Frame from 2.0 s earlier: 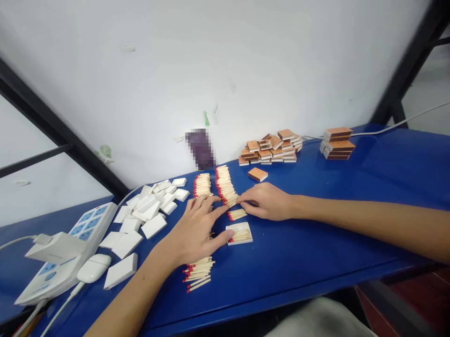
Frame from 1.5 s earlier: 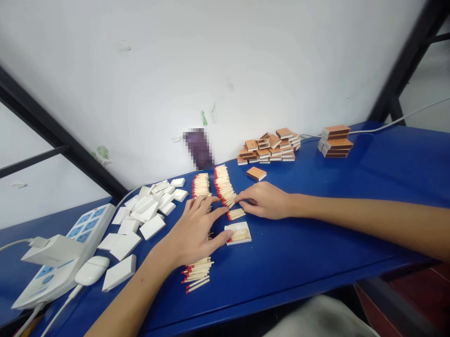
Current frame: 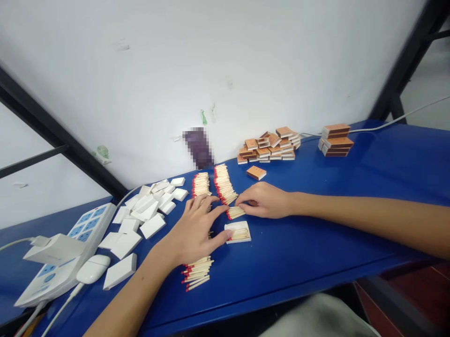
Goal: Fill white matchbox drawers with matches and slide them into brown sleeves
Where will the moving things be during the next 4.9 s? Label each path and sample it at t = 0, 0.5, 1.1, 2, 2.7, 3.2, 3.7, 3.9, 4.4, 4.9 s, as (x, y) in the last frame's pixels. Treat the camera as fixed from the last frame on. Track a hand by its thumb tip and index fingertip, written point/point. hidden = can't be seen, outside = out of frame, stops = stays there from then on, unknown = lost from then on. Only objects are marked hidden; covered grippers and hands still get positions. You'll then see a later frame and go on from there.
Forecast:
small bunch of red-tipped matches: (236, 213) (236, 213) (235, 211) (237, 211) (243, 207) (247, 205) (245, 207) (244, 206) (243, 206) (239, 212)
left hand: (231, 232)/(232, 209) (230, 230)/(234, 201) (231, 231)/(234, 202) (234, 233)/(233, 206) (233, 233)/(231, 214) (226, 223)/(223, 219) (233, 239)/(234, 223) (237, 243)/(234, 226) (236, 243)/(232, 228) (237, 241)/(235, 226)
right hand: (242, 207)/(238, 210) (241, 209)/(236, 210) (238, 215)/(235, 213) (243, 212)/(243, 210) (251, 207)/(252, 206) (255, 208)/(255, 203) (252, 209)/(252, 207) (250, 207)/(250, 204) (248, 206)/(248, 204) (245, 209)/(246, 207)

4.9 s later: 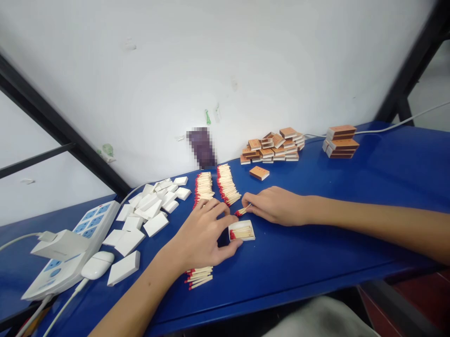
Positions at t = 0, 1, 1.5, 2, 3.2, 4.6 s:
small bunch of red-tipped matches: (242, 212) (238, 225) (242, 211) (245, 212) (241, 229) (242, 234)
right hand: (249, 210)/(249, 207) (246, 229)/(247, 230) (246, 210)/(242, 205) (250, 213)/(251, 213) (241, 230)/(246, 232) (242, 230)/(244, 226)

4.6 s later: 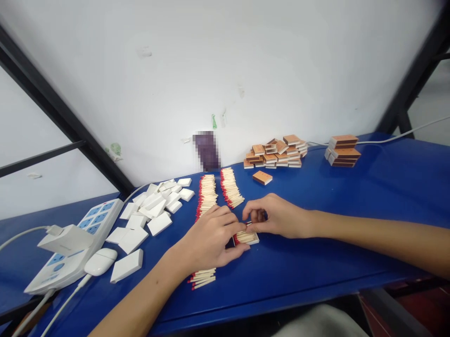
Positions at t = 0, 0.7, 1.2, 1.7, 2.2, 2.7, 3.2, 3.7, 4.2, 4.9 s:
white matchbox drawer: (245, 237) (246, 234) (244, 232) (244, 232) (244, 232) (243, 229) stops
small bunch of red-tipped matches: hidden hidden hidden hidden hidden (236, 204) (239, 205) (243, 210) stops
left hand: (248, 246)/(247, 234) (248, 247)/(241, 238) (245, 243)/(242, 223) (245, 243)/(241, 226) (244, 241)/(240, 226) (243, 239)/(241, 226) (244, 239)/(242, 223) (244, 238)/(249, 204) stops
right hand: (246, 233)/(248, 228) (256, 221)/(256, 220) (258, 212)/(261, 215) (252, 225)/(250, 229) (246, 230)/(247, 233) (251, 209)/(240, 204) (252, 210)/(245, 210) stops

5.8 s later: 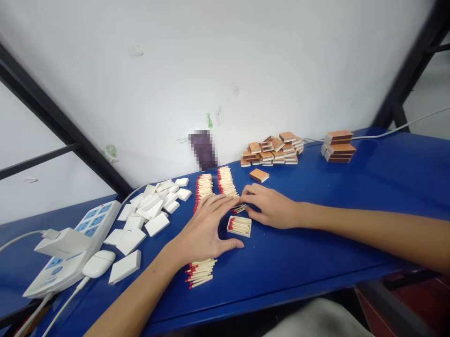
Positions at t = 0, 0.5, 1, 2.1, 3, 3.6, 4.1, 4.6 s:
left hand: (245, 248)/(241, 201) (239, 241)/(241, 216) (238, 238)/(232, 220) (238, 237)/(225, 227) (236, 237)/(228, 229) stops
right hand: (247, 209)/(238, 207) (246, 209)/(236, 207) (246, 210)/(238, 208) (248, 210)/(237, 212) (244, 210)/(242, 212) (249, 210)/(247, 214) stops

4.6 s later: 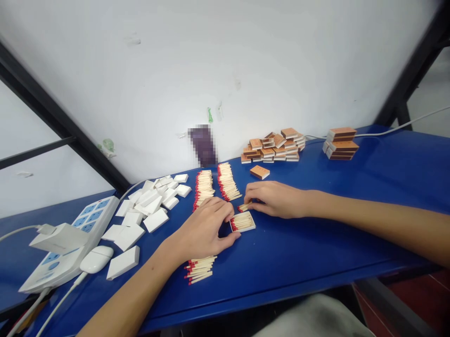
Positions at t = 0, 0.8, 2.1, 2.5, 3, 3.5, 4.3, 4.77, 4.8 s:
small bunch of red-tipped matches: (245, 207) (243, 205) (245, 205) (243, 206) (239, 217) (238, 220) stops
right hand: (249, 207)/(249, 209) (249, 206)/(246, 209) (250, 206)/(249, 208) (249, 207)/(248, 208) (246, 215)/(244, 218) (242, 222)/(241, 225) (247, 220)/(242, 225) (246, 218)/(244, 223) (245, 218)/(244, 222)

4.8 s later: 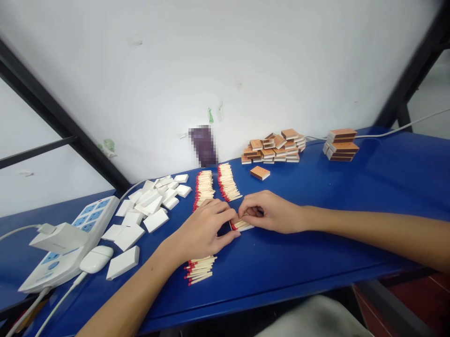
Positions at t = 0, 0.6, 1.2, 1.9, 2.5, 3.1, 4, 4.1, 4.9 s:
brown matchbox sleeve: (260, 172) (260, 172) (260, 172) (260, 172) (260, 175) (260, 178) (261, 219) (261, 217) (257, 215)
right hand: (246, 218)/(244, 222) (244, 214)/(243, 217) (247, 218)/(245, 220) (245, 221)/(245, 222) (253, 189)/(248, 184) (257, 185)/(257, 176) (262, 227)/(246, 216) (262, 226)/(247, 213) (260, 225)/(251, 214)

